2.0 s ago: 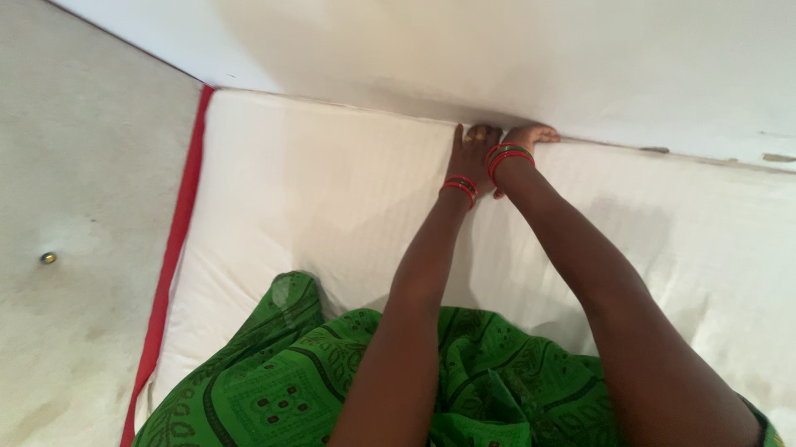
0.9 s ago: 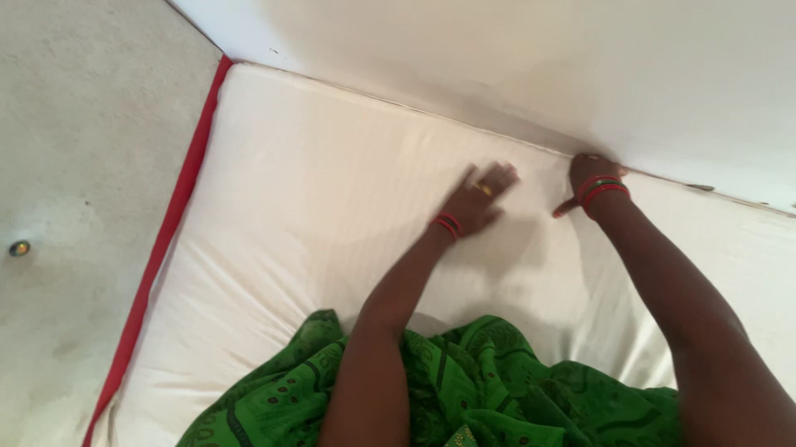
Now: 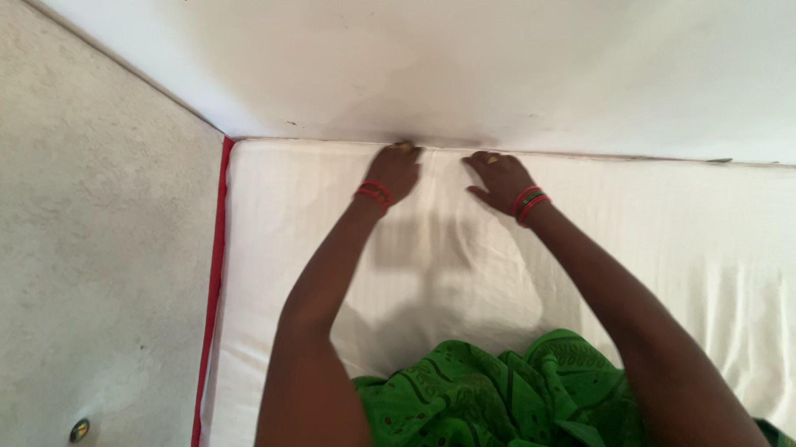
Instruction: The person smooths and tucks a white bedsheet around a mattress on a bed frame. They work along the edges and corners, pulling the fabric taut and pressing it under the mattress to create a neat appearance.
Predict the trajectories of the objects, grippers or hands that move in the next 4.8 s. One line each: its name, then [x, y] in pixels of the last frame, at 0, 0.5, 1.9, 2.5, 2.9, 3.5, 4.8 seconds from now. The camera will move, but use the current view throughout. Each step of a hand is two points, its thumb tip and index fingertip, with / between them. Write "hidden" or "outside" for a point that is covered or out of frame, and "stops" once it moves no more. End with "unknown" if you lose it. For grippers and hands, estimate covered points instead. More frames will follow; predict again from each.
white bedsheet: [466, 267] [453, 270] [415, 266] [404, 263] [397, 262] [398, 266] [458, 267]
left hand: [419, 168]/[417, 154] [412, 169]/[402, 145] [295, 160]/[296, 140] [307, 159]/[304, 140] [311, 154]/[305, 139] [276, 147]/[275, 138] [392, 162]/[391, 141]
right hand: [468, 190]/[470, 156] [430, 191]/[445, 145] [381, 189]/[386, 145] [342, 182]/[338, 143] [335, 188]/[338, 140] [336, 187]/[338, 141] [427, 186]/[455, 148]

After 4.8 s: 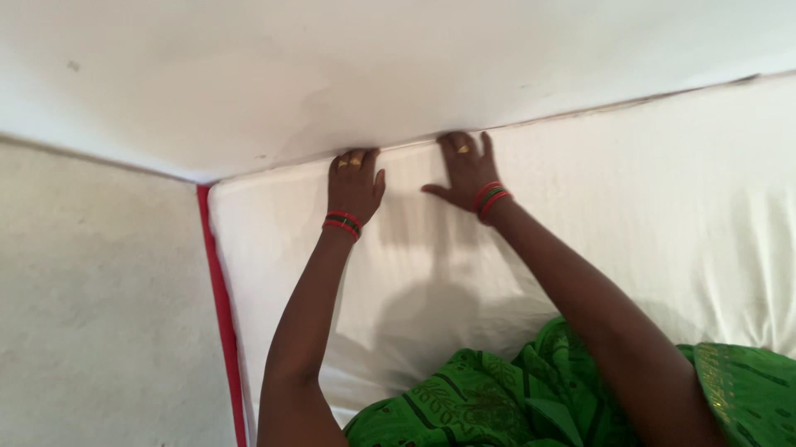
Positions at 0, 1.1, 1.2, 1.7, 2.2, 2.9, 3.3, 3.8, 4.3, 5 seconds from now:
white bedsheet: [479, 267] [425, 267] [447, 267] [449, 285] [386, 303] outside outside outside outside outside
left hand: [381, 171]/[374, 149] [309, 252]/[263, 251] [330, 253]/[289, 263] [352, 258]/[320, 265] [322, 286]/[293, 297] [333, 295]/[296, 292] [287, 424]/outside [351, 375]/[315, 367] outside outside
right hand: [425, 187]/[445, 138] [385, 231]/[362, 203] [398, 237]/[376, 211] [377, 268]/[368, 268] [320, 269]/[285, 257] [286, 299]/[256, 294] [274, 384]/[246, 398] [265, 372]/[246, 381] [303, 446]/outside outside

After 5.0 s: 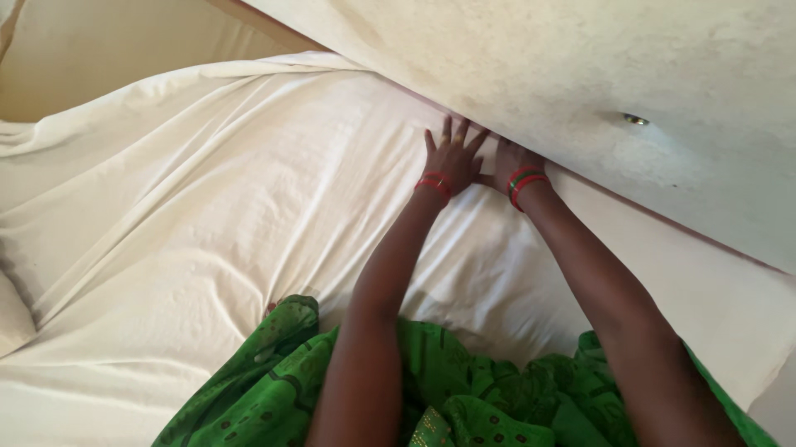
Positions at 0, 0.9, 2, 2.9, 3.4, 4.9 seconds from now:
white bedsheet: [286, 217] [227, 257] [202, 149] [286, 170] [288, 173] [299, 162]
left hand: [480, 161]/[485, 127] [316, 197]/[305, 193] [341, 179]/[352, 141] [353, 75]/[354, 49] [359, 88]/[363, 60] [467, 145]/[469, 111]
right hand: [471, 182]/[510, 123] [445, 222]/[446, 157] [432, 225]/[450, 160] [361, 97]/[395, 66] [370, 110]/[405, 79] [461, 158]/[496, 123]

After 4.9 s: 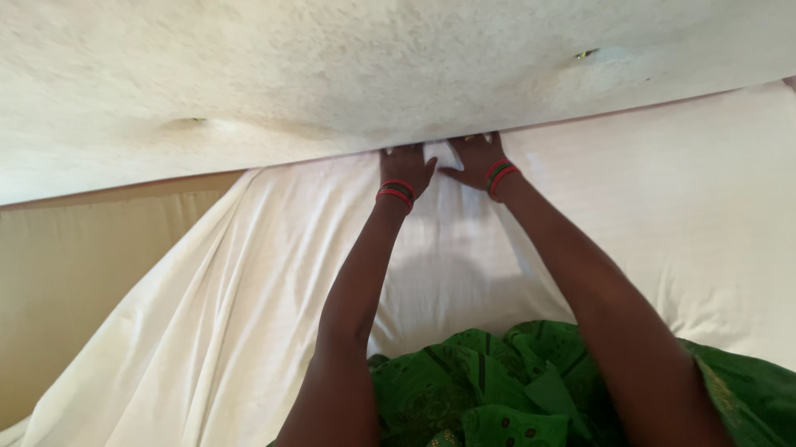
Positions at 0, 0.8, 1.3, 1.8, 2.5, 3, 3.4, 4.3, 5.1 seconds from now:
white bedsheet: [311, 273] [324, 266] [346, 250] [389, 242] [407, 251] [418, 245] [425, 245] [422, 246] [401, 260]
left hand: [439, 161]/[420, 133] [442, 159]/[437, 127] [485, 154]/[471, 124] [529, 149]/[512, 124] [555, 151]/[536, 119] [586, 147]/[565, 108] [589, 144]/[571, 108] [560, 146]/[545, 114] [541, 153]/[522, 120]
right hand: [441, 174]/[448, 127] [482, 163]/[498, 117] [554, 170]/[546, 122] [559, 149]/[561, 108] [582, 142]/[587, 104] [595, 140]/[597, 97] [617, 143]/[640, 96] [594, 146]/[610, 95] [543, 174]/[541, 111]

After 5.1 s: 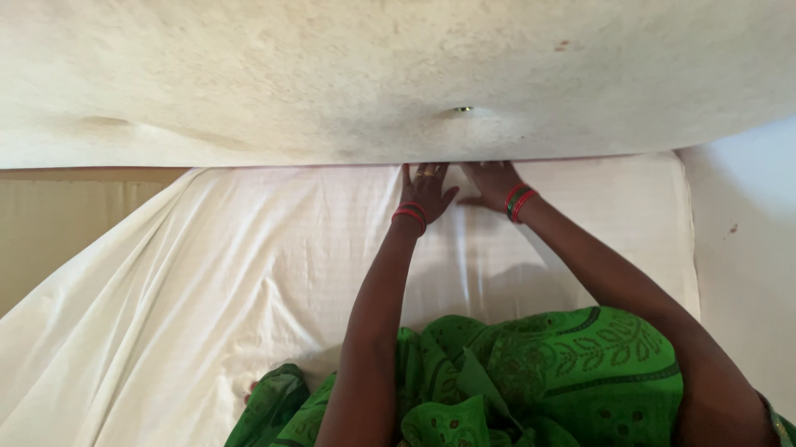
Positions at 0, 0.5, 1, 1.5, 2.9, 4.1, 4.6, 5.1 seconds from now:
white bedsheet: [317, 273] [275, 285] [287, 293] [265, 295] [317, 274] [350, 260] [362, 261] [377, 260]
left hand: [457, 189]/[444, 157] [376, 188]/[356, 161] [426, 182]/[408, 155] [449, 192]/[427, 156] [436, 190]/[435, 156] [498, 194]/[493, 156] [542, 202]/[527, 153] [555, 196]/[550, 153]
right hand: [459, 209]/[461, 152] [457, 221]/[458, 158] [458, 219]/[453, 154] [445, 199]/[442, 154] [482, 186]/[490, 151] [543, 180]/[562, 147] [584, 171]/[596, 151] [599, 175]/[615, 150]

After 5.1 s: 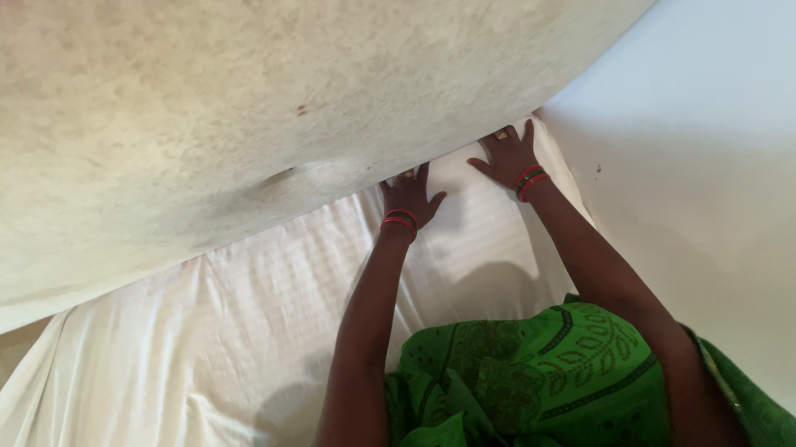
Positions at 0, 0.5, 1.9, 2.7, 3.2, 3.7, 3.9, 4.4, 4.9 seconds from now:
white bedsheet: [298, 323] [294, 315] [285, 335] [260, 356] [217, 382] [228, 375] [225, 379] [205, 411] outside
left hand: [444, 194]/[423, 156] [447, 192]/[425, 155] [424, 192]/[407, 160] [454, 303]/[455, 262] [289, 242]/[269, 222] [301, 232]/[272, 212] [325, 235]/[297, 209] [370, 312]/[354, 278] [243, 302]/[213, 278]
right hand: [475, 159]/[481, 131] [488, 149]/[512, 117] [425, 188]/[420, 156] [403, 193]/[380, 179] [353, 220]/[341, 190] [337, 236]/[324, 192] [333, 252]/[315, 203] [352, 261]/[323, 210] [272, 290]/[241, 263]

